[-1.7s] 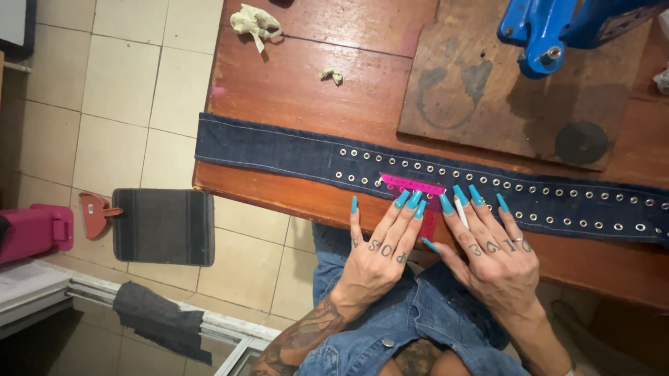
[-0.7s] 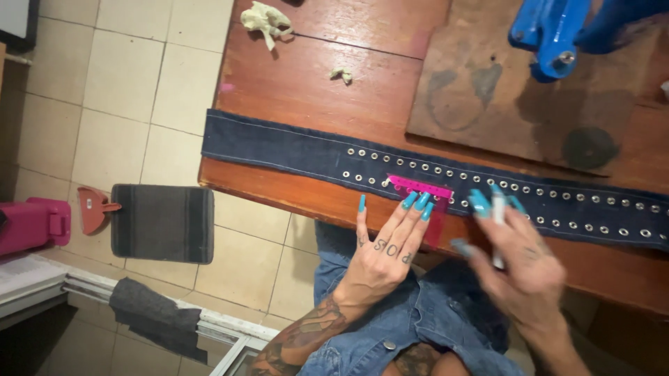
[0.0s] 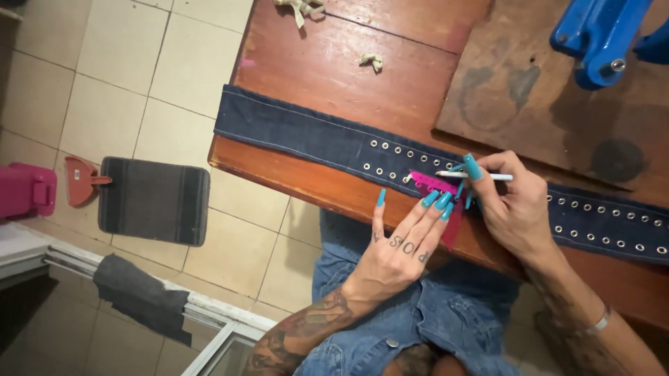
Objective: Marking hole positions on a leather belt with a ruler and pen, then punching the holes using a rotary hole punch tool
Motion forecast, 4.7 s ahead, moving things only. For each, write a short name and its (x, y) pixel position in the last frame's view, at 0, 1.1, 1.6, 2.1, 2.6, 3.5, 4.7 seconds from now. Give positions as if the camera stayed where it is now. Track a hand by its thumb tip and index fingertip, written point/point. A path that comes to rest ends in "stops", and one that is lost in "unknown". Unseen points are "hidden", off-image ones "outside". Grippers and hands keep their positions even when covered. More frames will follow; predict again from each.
white marking pencil: (476, 175) (466, 184) (467, 182) (529, 212) (498, 211) (475, 213) (530, 223)
left hand: (430, 238)/(447, 218) (429, 238)/(446, 217) (431, 240)/(445, 219) (421, 243)/(433, 221) (427, 244)/(443, 222) (421, 235)/(436, 214) (422, 230)/(436, 214)
right hand: (473, 167)/(475, 173) (465, 182)/(469, 179) (466, 177)/(467, 181) (510, 246)/(513, 216) (473, 241)/(481, 218) (457, 235)/(463, 207) (526, 232)/(512, 213)

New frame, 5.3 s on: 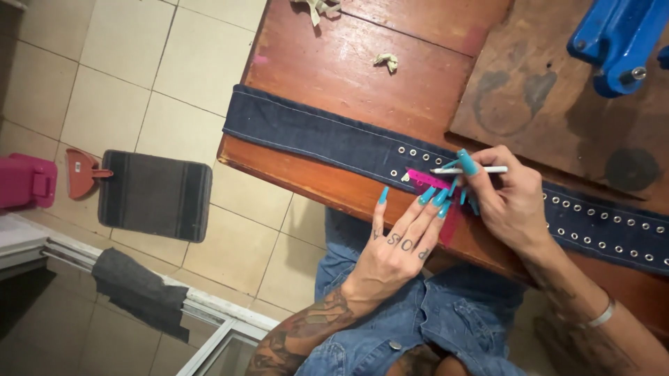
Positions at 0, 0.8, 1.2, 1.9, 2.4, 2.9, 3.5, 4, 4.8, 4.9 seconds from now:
pink triangular ruler: (435, 186) (433, 183) (432, 183) (431, 184) (429, 184) (437, 188) (424, 187) (417, 174) stops
white marking pencil: (469, 170) (464, 174) (462, 180) (463, 179) (464, 176) (489, 169) (499, 201) (469, 212) (458, 206) (456, 207)
left hand: (429, 234)/(442, 215) (430, 232)/(443, 211) (430, 232)/(444, 211) (429, 232)/(443, 212) (427, 235)/(441, 214) (428, 236)/(442, 217) (408, 235)/(423, 213) (411, 227)/(414, 203) (405, 226)/(417, 206) (404, 228)/(416, 208)
right hand: (469, 160)/(466, 168) (463, 168)/(463, 172) (457, 177)/(456, 174) (461, 177)/(459, 176) (463, 173)/(461, 175) (488, 160)/(488, 169) (489, 214)/(478, 194) (439, 229)/(453, 201) (443, 227)/(443, 200) (441, 226)/(441, 200)

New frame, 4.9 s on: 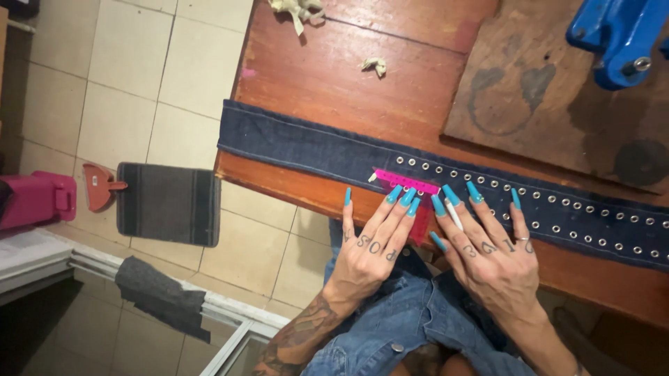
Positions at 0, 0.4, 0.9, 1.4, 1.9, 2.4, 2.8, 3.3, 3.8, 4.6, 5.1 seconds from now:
pink triangular ruler: (413, 187) (413, 186) (413, 187) (411, 187) (413, 188) (403, 184) (401, 183) (398, 185) (401, 184) (401, 185) (420, 221)
white marking pencil: (454, 215) (453, 215) (452, 217) (451, 216) (490, 196) (439, 170) (436, 172) (432, 180) (436, 176) (452, 173) outside
left hand: (401, 239)/(412, 218) (401, 238)/(412, 216) (399, 237)/(410, 215) (396, 234)/(407, 214) (392, 233)/(405, 216) (391, 231)/(403, 214) (390, 231)/(401, 215) (389, 234)/(403, 214) (386, 238)/(403, 216) (389, 239)/(403, 219) (404, 268)/(417, 254)
right hand: (439, 235)/(437, 209) (439, 235)/(436, 210) (436, 234)/(434, 210) (435, 236)/(432, 212) (486, 182)/(460, 185) (426, 166)/(424, 168) (424, 168)/(422, 170) (417, 180)/(417, 175) (420, 175)/(417, 175) (444, 167)/(440, 171) outside/(668, 252)

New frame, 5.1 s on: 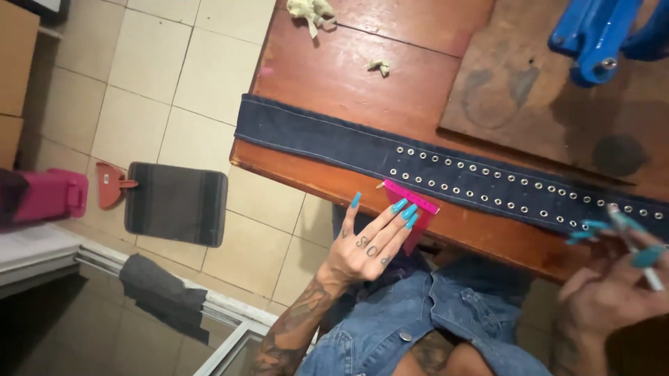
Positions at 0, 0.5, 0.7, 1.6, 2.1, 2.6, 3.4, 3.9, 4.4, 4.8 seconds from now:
pink triangular ruler: (414, 203) (464, 38) outside outside stops
white marking pencil: (638, 253) outside outside outside stops
yellow-handled rotary hole punch: hidden outside outside outside outside (623, 265) (656, 315) (576, 280) (567, 269) (588, 275)
left hand: (397, 237)/(410, 226) (422, 61)/(461, 38) outside (308, 187)/(297, 169) (355, 193)/(345, 178) (558, 241)/(572, 188) (596, 265)/(626, 188) (558, 211)/(558, 166) (557, 226)/(558, 162) (562, 236)/(584, 190)
right hand: (646, 247)/(633, 229) outside outside outside outside (575, 282)/(568, 302) (552, 302)/(508, 292) (529, 315)/(487, 247) (469, 300)/(497, 244) (495, 248)/(512, 268)

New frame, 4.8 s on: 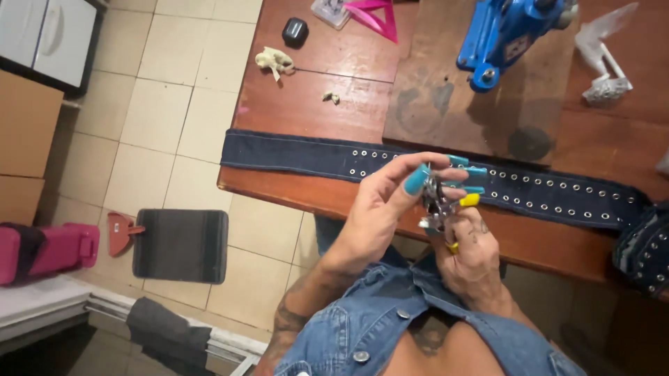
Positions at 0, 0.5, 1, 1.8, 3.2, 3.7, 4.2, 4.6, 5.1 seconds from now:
yellow-handled rotary hole punch: (441, 207) (453, 226) (432, 234) (424, 237) (430, 247) (431, 251) (428, 231) (475, 240) (436, 243)
left hand: (417, 180)/(445, 155) (434, 211)/(456, 170) (426, 243)/(428, 204) (409, 228)/(438, 199) (418, 237)/(448, 214) (415, 246)/(445, 228) (424, 245)/(416, 187) (466, 223)/(463, 187) (324, 170)/(319, 134)
right hand: (432, 227)/(447, 241) (452, 224)/(478, 182) (424, 254)/(433, 219) (423, 259)/(438, 225) (419, 274)/(417, 255) (421, 276)/(420, 258) (405, 276)/(443, 246) (480, 319)/(456, 261) (413, 289)/(402, 273)

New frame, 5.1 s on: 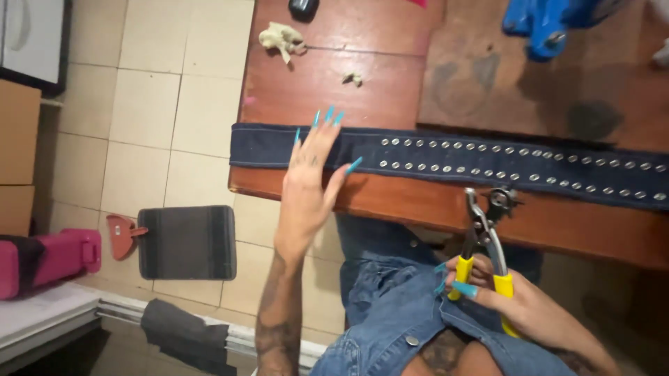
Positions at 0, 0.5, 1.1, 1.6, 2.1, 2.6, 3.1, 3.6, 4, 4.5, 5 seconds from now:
dark denim belt with eyelets: (520, 165) (492, 149) (502, 158) (493, 165) (493, 166) (498, 167) (516, 181) (510, 169) (518, 170) stops
yellow-handled rotary hole punch: (485, 235) (409, 218) (404, 223) (398, 213) (396, 218) (414, 237) (414, 240) (426, 233) (426, 237) stops
left hand: (353, 165)/(345, 124) (344, 172)/(332, 135) (353, 155)/(347, 149) (348, 183)/(343, 153) (344, 173)/(342, 156) (357, 210)/(375, 179) (372, 223)/(389, 205) (381, 208)/(393, 183) (388, 214)/(400, 190) stops
right hand: (463, 287)/(444, 268) (401, 266)/(392, 265) (399, 270)/(388, 262) (387, 258)/(381, 249) (390, 253)/(389, 263) (406, 267)/(410, 276) (408, 272)/(398, 266) (414, 261)/(420, 272) (413, 270)/(408, 268) (411, 272)/(415, 273) (409, 278)/(415, 277)

